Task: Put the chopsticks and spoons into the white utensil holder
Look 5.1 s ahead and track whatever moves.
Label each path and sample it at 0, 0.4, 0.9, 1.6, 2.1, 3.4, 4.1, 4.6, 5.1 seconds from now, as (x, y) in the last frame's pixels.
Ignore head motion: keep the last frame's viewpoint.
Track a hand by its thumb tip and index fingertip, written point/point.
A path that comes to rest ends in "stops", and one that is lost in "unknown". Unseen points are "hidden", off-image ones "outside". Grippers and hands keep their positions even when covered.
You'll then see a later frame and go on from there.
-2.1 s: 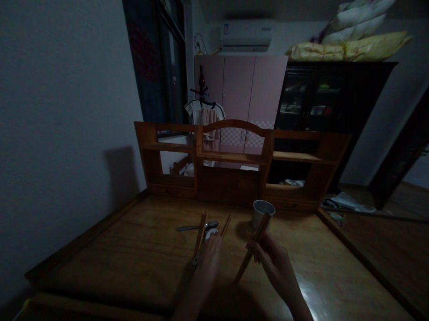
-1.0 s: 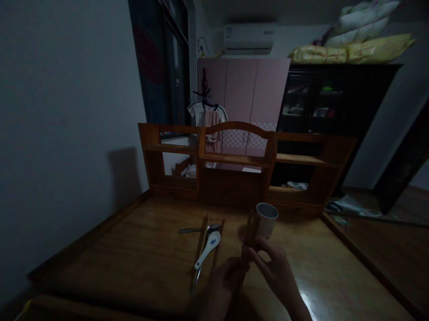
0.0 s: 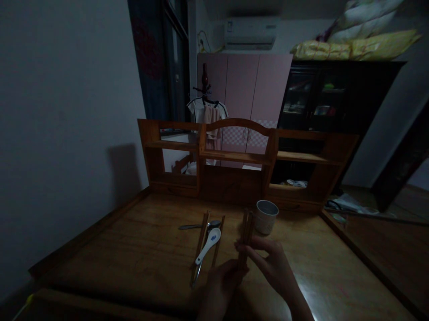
wooden chopsticks: (245, 243) (245, 243) (242, 242) (242, 233) (248, 235) (258, 248) (304, 174) (271, 190) (271, 193)
left hand: (246, 271)/(250, 270) (247, 269)/(251, 270) (241, 268)/(244, 258) (215, 249)/(221, 255) (223, 243)/(229, 241) (251, 273)/(252, 272) (230, 268)/(235, 273) (233, 273)/(238, 278) (233, 271)/(239, 282)
right hand: (244, 247)/(238, 240) (244, 247)/(238, 240) (244, 241)/(240, 233) (235, 223)/(237, 234) (246, 225)/(244, 235) (259, 250)/(260, 251) (303, 172)/(300, 171) (270, 189)/(270, 190) (269, 190)/(270, 191)

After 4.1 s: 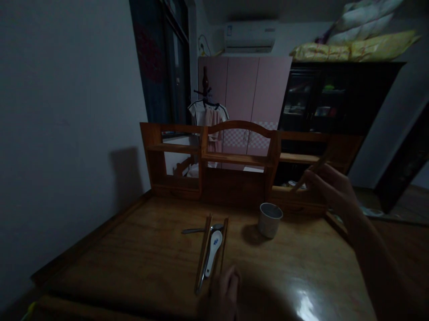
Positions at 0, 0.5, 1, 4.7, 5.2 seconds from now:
wooden chopsticks: (308, 177) (274, 192) (274, 195) (272, 197) (272, 197)
left hand: (235, 274)/(240, 279) (238, 280)/(243, 284) (238, 277)/(244, 288) unknown
right hand: (308, 175)/(305, 174) (274, 191)/(274, 192) (272, 193)/(273, 194) unknown

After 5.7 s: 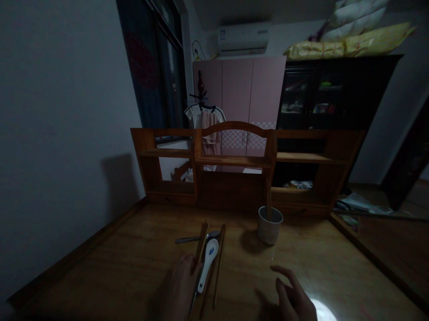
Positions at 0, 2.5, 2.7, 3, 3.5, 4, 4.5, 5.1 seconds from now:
wooden chopsticks: (200, 252) hidden hidden (216, 250) (226, 244) (223, 246) (204, 254) (218, 253)
right hand: (276, 279)/(273, 270) (277, 284)/(271, 284) stops

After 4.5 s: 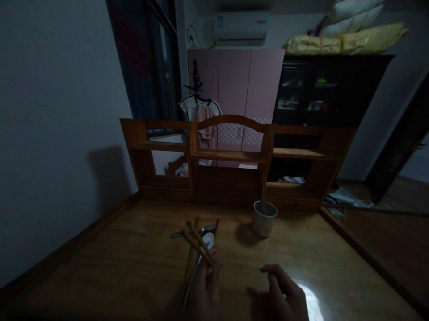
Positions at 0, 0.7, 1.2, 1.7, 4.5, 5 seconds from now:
wooden chopsticks: (200, 248) (214, 246) (221, 242) (253, 256) (270, 197) (270, 197)
left hand: (220, 264)/(216, 253) (228, 268)/(225, 256) (239, 276)/(235, 267) (253, 293)/(259, 286) unknown
right hand: (270, 274)/(264, 274) (270, 274)/(263, 275) (269, 275)/(264, 275) (258, 261)/(255, 250) (270, 192)/(271, 196) (270, 194)/(271, 199)

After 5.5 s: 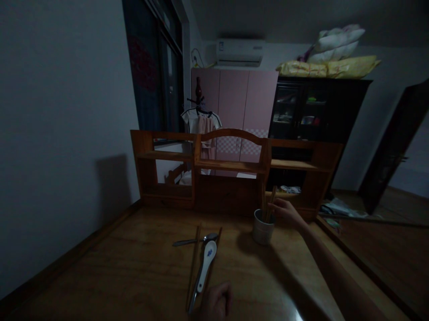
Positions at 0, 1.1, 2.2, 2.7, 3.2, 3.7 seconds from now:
wooden chopsticks: (194, 266) (194, 266) (200, 259) stops
right hand: (270, 204)/(272, 208) (275, 263)/(273, 253) (271, 286)/(263, 277) (269, 290)/(264, 274) (270, 284)/(263, 273) (269, 285)/(263, 272)

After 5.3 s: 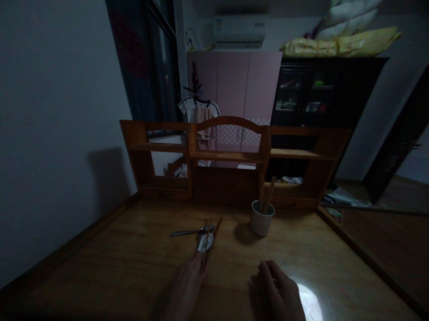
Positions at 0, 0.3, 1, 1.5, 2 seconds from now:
wooden chopsticks: (206, 252) (221, 245) (260, 258) (267, 265) (271, 270)
left hand: (204, 267)/(205, 262) (217, 264)/(217, 267) (258, 300)/(250, 300) (252, 318)/(247, 307) outside/(249, 313)
right hand: (265, 266)/(261, 281) (265, 267)/(259, 279) (262, 275)/(254, 266) (260, 295)/(258, 271) (258, 298)/(262, 269)

